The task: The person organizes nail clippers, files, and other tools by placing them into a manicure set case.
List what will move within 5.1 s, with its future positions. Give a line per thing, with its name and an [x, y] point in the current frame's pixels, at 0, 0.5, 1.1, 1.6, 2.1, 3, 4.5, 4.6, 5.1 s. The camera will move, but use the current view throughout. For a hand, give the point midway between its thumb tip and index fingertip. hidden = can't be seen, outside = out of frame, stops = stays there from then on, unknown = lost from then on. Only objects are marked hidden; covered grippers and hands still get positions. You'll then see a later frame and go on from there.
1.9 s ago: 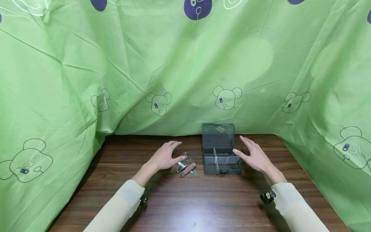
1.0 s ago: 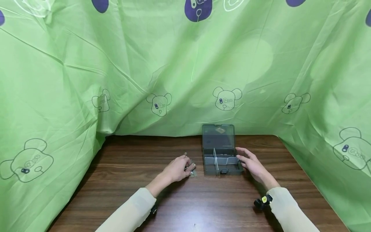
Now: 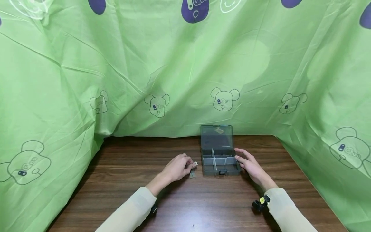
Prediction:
large rose-gold nail clipper: [191, 167] [200, 162] [222, 160] [231, 162] [231, 165] [226, 166] stops
left hand: [192, 167] [202, 163] [222, 162] [231, 165] [232, 166] [211, 161] [180, 169] stops

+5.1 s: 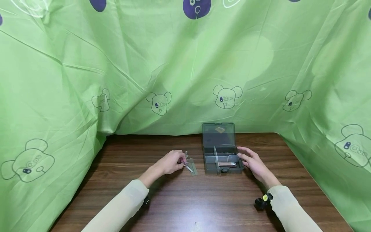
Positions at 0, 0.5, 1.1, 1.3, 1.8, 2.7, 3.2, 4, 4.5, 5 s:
small silver nail clipper: [183, 163] [191, 160] [203, 158] [212, 156] [225, 159] [231, 164] hidden hidden hidden hidden
left hand: [183, 165] [190, 162] [204, 158] [213, 158] [226, 160] [231, 164] [230, 163] [197, 155] [182, 159] [177, 165]

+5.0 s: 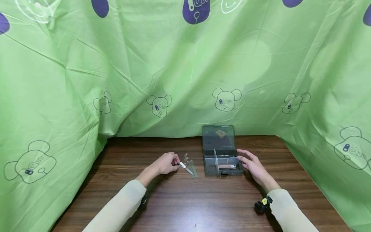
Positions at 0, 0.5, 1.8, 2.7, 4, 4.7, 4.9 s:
thin metal manicure pick: [177, 165] [178, 165] [214, 151] [230, 151] hidden hidden hidden
left hand: [177, 167] [178, 166] [211, 153] [227, 153] [225, 151] [204, 153] [200, 154]

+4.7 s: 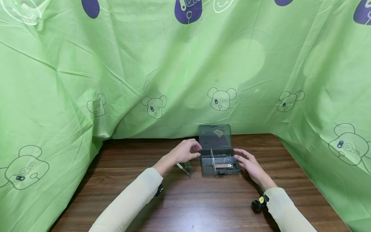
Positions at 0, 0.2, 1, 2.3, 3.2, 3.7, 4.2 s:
flat metal manicure tool: [190, 168] [190, 168] hidden [191, 171] [198, 157] [208, 152] [217, 151]
left hand: [200, 153] [197, 155] [192, 169] [187, 173] [193, 158] [204, 154] [213, 152]

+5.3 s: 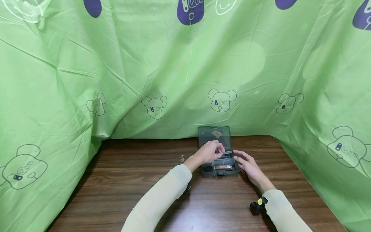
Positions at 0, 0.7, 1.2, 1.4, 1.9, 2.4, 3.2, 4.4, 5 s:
white-handled manicure tool: [178, 173] [178, 173] [178, 173] [178, 173] [178, 173] [178, 173] [178, 174] [181, 166] [200, 152]
left hand: [222, 154] [223, 155] [212, 151] [205, 153] [194, 159] [185, 164] [176, 175] [180, 171] [201, 156]

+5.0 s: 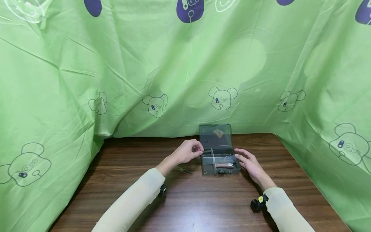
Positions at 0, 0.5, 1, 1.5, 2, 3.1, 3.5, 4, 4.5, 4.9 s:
white-handled manicure tool: [201, 150] [214, 146] [224, 147] [226, 151] [221, 156] stops
left hand: [202, 154] [214, 148] [223, 150] [223, 152] [220, 153] [191, 158] [185, 165] [183, 173] stops

